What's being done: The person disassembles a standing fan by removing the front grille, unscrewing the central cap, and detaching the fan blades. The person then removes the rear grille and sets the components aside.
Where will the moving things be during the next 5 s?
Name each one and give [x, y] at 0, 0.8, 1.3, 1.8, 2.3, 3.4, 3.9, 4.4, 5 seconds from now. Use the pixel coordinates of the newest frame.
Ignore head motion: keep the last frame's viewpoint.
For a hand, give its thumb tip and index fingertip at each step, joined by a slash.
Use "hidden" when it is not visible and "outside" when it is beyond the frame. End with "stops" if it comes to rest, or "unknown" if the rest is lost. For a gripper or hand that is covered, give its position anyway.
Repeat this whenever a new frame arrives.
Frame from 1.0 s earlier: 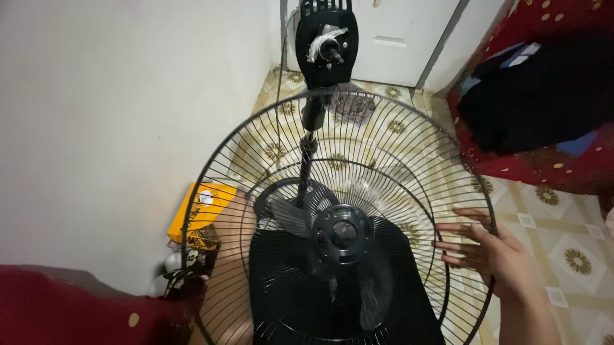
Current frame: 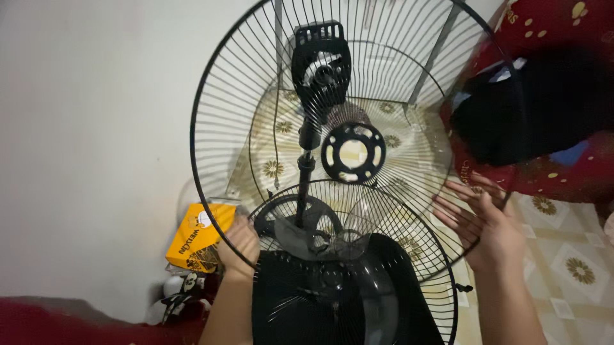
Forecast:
black wire rear fan grille: [353, 153] [318, 99] [331, 99] [327, 97] [329, 81] stops
left hand: [251, 226]/[246, 221] [258, 224]/[251, 217] [258, 225]/[253, 226] [257, 224]/[252, 223] [258, 224]/[253, 217] [265, 228]/[259, 222] stops
right hand: [488, 191]/[471, 178] [418, 152]/[408, 139] [419, 161]/[412, 148] [416, 158]/[410, 143] [413, 144]/[407, 130] [402, 145]/[397, 132] [402, 144]/[397, 130] [404, 141]/[399, 127] [411, 138]/[404, 127]

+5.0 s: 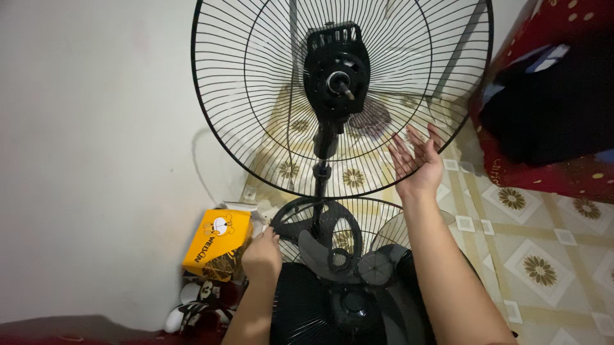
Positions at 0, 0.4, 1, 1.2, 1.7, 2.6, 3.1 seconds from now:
right hand: [433, 142]/[425, 129] [452, 130]/[446, 120] [428, 143]/[416, 142] [422, 148]/[410, 147] [410, 153]/[396, 152] [397, 159]/[382, 158] [393, 166]/[379, 162]

